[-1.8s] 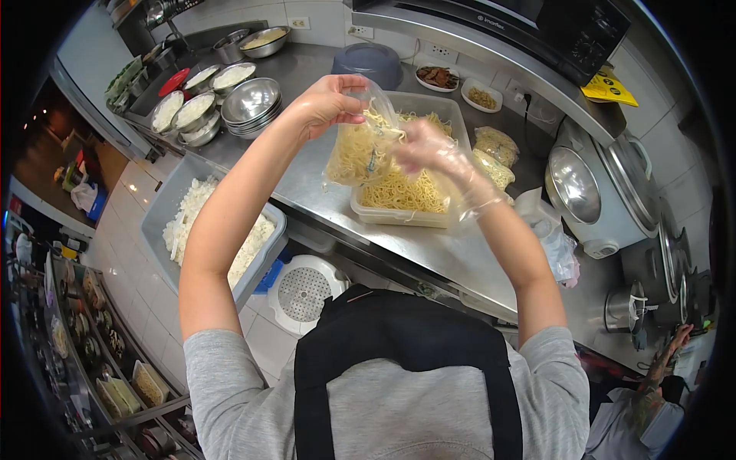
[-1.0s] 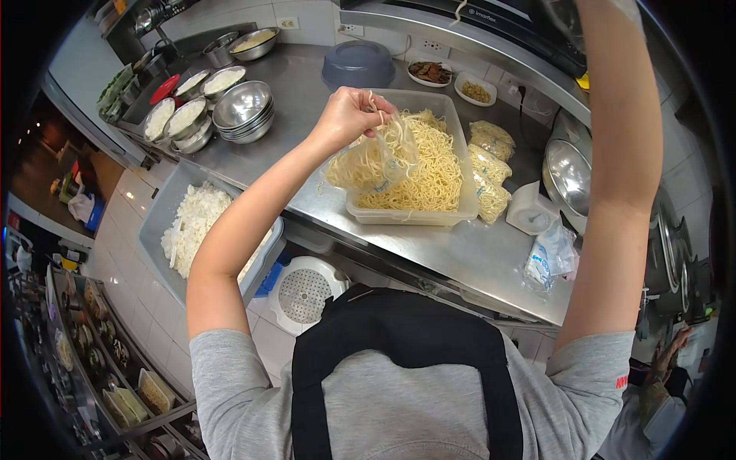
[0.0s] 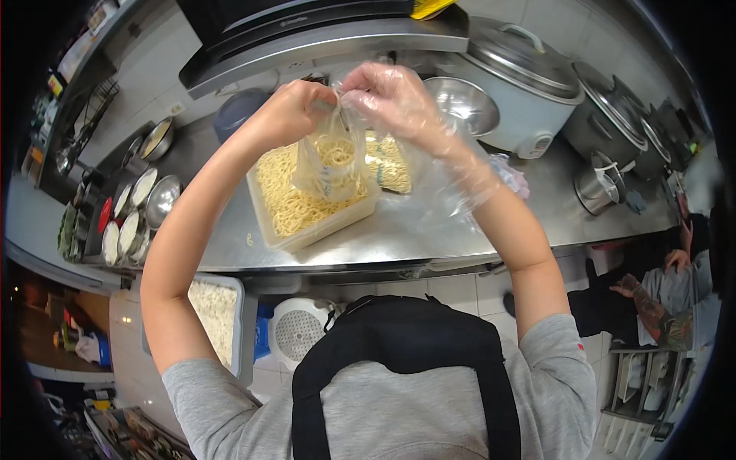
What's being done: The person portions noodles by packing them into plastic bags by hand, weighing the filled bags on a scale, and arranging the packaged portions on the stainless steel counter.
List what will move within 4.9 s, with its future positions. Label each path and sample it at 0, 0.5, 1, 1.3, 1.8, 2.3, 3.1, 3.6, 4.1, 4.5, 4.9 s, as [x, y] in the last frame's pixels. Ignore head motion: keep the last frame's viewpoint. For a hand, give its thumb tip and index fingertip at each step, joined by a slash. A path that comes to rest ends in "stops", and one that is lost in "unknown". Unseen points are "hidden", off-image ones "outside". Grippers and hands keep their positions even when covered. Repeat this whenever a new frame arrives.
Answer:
clear plastic bag of noodles: [331, 155] [452, 93] [468, 99] [469, 107] [483, 118] [476, 91] [468, 225] [441, 214] [440, 204] [437, 210] [454, 215]
translucent tub of yellow noodles: [308, 186] [308, 186] [308, 186] [308, 186] [308, 186] [308, 186] [308, 186] [308, 186] [308, 186] [307, 178] [282, 165]
left hand: [315, 121]/[336, 100] [444, 19]/[466, 6] [472, 64]/[475, 47] [463, 86]/[469, 65] [475, 113]/[489, 98] [466, 56]/[482, 37] [456, 210]/[483, 176] [432, 195]/[464, 167] [420, 178]/[451, 175] [333, 221]/[344, 194] [301, 206]/[305, 162]
right hand: [348, 105]/[346, 90] [560, 94]/[557, 88] [553, 171]/[551, 169] [540, 179]/[537, 176] [530, 177]/[528, 176] [536, 181]/[534, 178] [500, 240]/[500, 239] [452, 235]/[455, 223] [485, 205]/[488, 201] [477, 202]/[479, 201] [472, 205]/[475, 201]

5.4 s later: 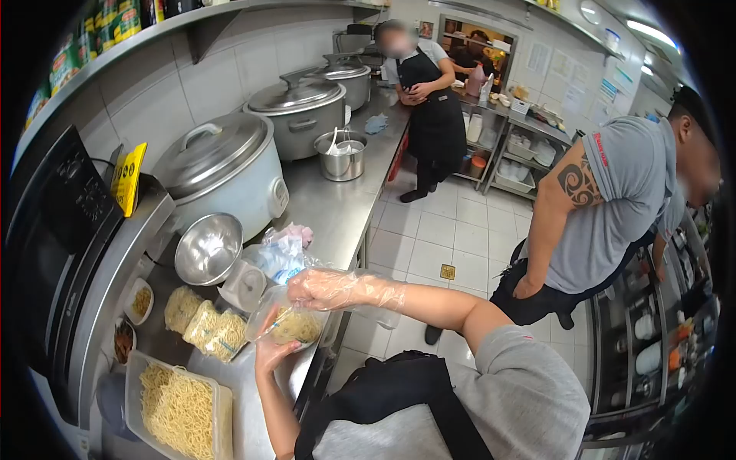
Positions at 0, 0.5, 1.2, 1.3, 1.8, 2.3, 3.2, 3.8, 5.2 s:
clear plastic bag of noodles: [290, 322] [298, 321] [290, 331] [289, 332] [295, 326] [265, 353] [258, 367] [267, 371] [276, 381]
left hand: [303, 346]/[280, 308] [281, 323]/[283, 312] [275, 328]/[269, 321] [277, 326]/[271, 316] [283, 334]/[273, 325] [251, 357]/[254, 364] [247, 383]/[242, 378] [261, 379]/[267, 380] [270, 400]/[275, 395]
right hand: [297, 309]/[302, 300] [296, 304]/[291, 296] [274, 315]/[268, 311] [272, 318]/[266, 316] [280, 321]/[274, 317] [238, 345]/[238, 349] [248, 356]/[245, 358] [249, 360]/[253, 364] [252, 372]/[257, 369]

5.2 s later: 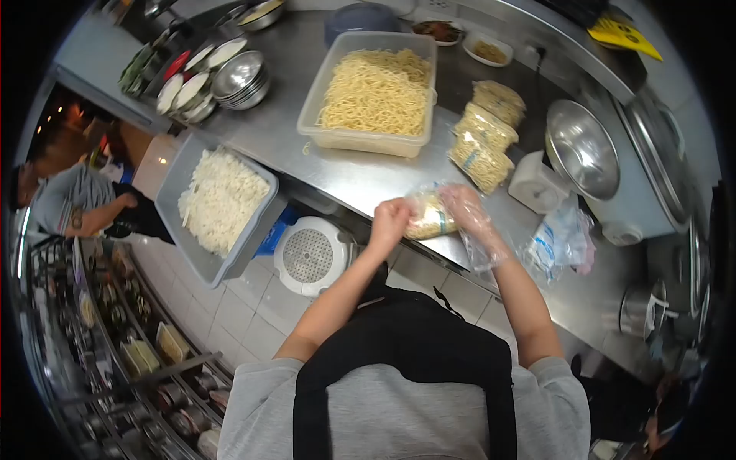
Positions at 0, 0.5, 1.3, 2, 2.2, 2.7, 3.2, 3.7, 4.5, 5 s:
clear plastic bag of noodles: [429, 215] [432, 225] [469, 88] [497, 104] stops
small noodle strand: [307, 148] [307, 148] [307, 148] [307, 148] [307, 148] [307, 148] [308, 155] [309, 163] [341, 156] [417, 83]
left hand: [407, 207]/[412, 213] [412, 243]/[430, 207] [325, 162]/[326, 142] [266, 240]/[262, 231] [273, 260]/[274, 252] [316, 369]/[316, 368] [311, 307]/[309, 305] [304, 320]/[304, 321] [303, 265]/[302, 266] [327, 255]/[329, 250]
right hand: [442, 191]/[444, 194] [436, 197]/[438, 205] [471, 106]/[496, 104] [419, 85]/[437, 65] [411, 98]/[415, 86] [407, 80]/[408, 80] [284, 160]/[286, 148] [308, 175]/[308, 174] [334, 168]/[336, 167] [411, 92]/[410, 84]

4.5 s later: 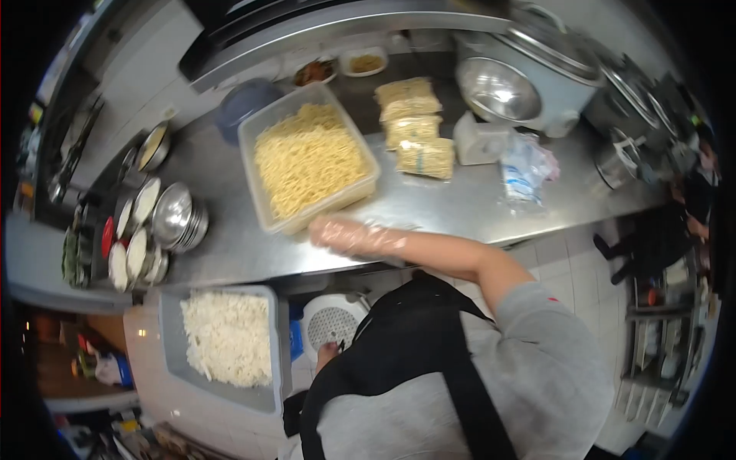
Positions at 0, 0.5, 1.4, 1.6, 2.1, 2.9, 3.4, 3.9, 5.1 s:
clear plastic bag with blue print: hidden hidden [533, 184] [531, 184] [567, 240] [586, 278] [611, 317] [624, 316] [631, 289]
blue and white pack of plastic bags: [521, 175] [521, 175] [521, 175] [520, 150] [518, 171] stops
small noodle strand: [317, 230] [347, 128] hidden hidden hidden hidden hidden hidden hidden
left hand: [337, 342]/[337, 344] [353, 320]/[351, 315] [541, 180]/[549, 157] [535, 173]/[536, 169] [549, 293]/[566, 286] [559, 245]/[558, 247] [599, 285]/[593, 290] [608, 285]/[607, 288] [620, 269]/[623, 261]
right hand: [320, 244]/[321, 242] [352, 138]/[344, 132] [611, 289]/[608, 289] [617, 310]/[612, 310] [582, 275]/[583, 267] [617, 302]/[620, 293] [627, 337]/[631, 333] [641, 338]/[644, 333] [652, 309]/[655, 301]

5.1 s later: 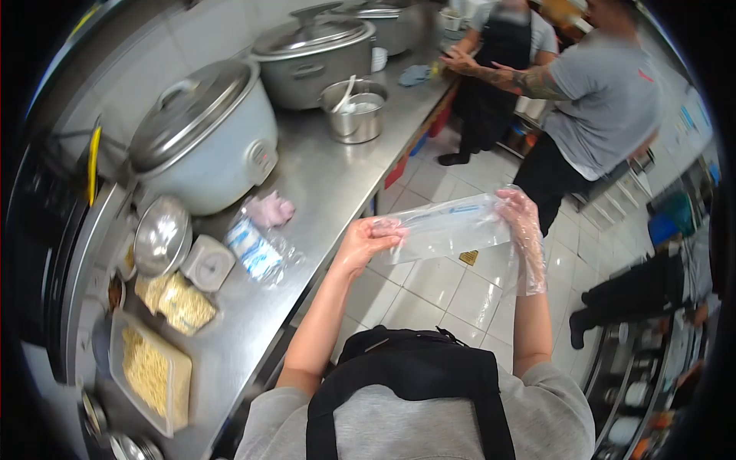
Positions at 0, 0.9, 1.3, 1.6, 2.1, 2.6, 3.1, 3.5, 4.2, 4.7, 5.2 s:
clear plastic bag with blue print: [443, 229] [266, 250] [219, 323] [258, 330] [260, 324] [200, 390] [173, 420] [169, 429] [166, 448] outside outside
translucent tub of yellow noodles: [149, 371] [149, 371] [149, 371] [149, 371] [149, 371] [149, 371] [149, 371] [149, 371] [149, 371] [149, 371] [147, 386]
left hand: [397, 238]/[398, 221] [262, 279]/[254, 264] [216, 339]/[228, 335] [226, 359]/[229, 356] [230, 349]/[240, 356] [190, 386]/[192, 391] [155, 429]/[181, 427] [150, 429]/[144, 427] [162, 452]/[154, 446] outside outside/[135, 459]
right hand: [500, 207]/[498, 194] [291, 237]/[283, 203] [241, 325]/[211, 300] [237, 310]/[236, 305] [242, 264]/[245, 259] [202, 388]/[204, 388] [168, 410]/[168, 407] [162, 408]/[162, 404] [173, 454]/[165, 445] [168, 449]/[161, 452] [163, 413]/[159, 413]

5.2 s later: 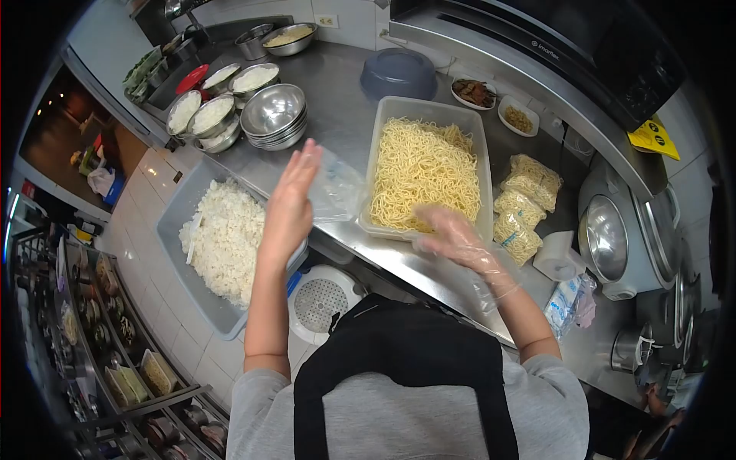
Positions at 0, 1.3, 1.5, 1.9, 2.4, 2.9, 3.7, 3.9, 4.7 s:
clear plastic bag with blue print: [333, 189] [332, 141] [337, 134] [341, 137] [337, 137] [350, 127] [396, 120] [402, 117] [378, 108]
handful of yellow noodles: hidden [447, 98] [476, 76] [443, 155] [426, 151] [500, 37] [430, 150] [408, 133] [394, 118]
left hand: [296, 201]/[321, 151] [312, 174]/[309, 122] [317, 165]/[314, 114] [318, 168]/[314, 120] [324, 160]/[314, 118] [338, 145]/[331, 110] [406, 154]/[435, 113] [409, 148]/[426, 107] [390, 78]/[374, 36]
right hand: [427, 223]/[421, 213] [473, 87]/[462, 65] [499, 30]/[490, 15] [452, 164]/[449, 131] [429, 159]/[427, 130] unknown

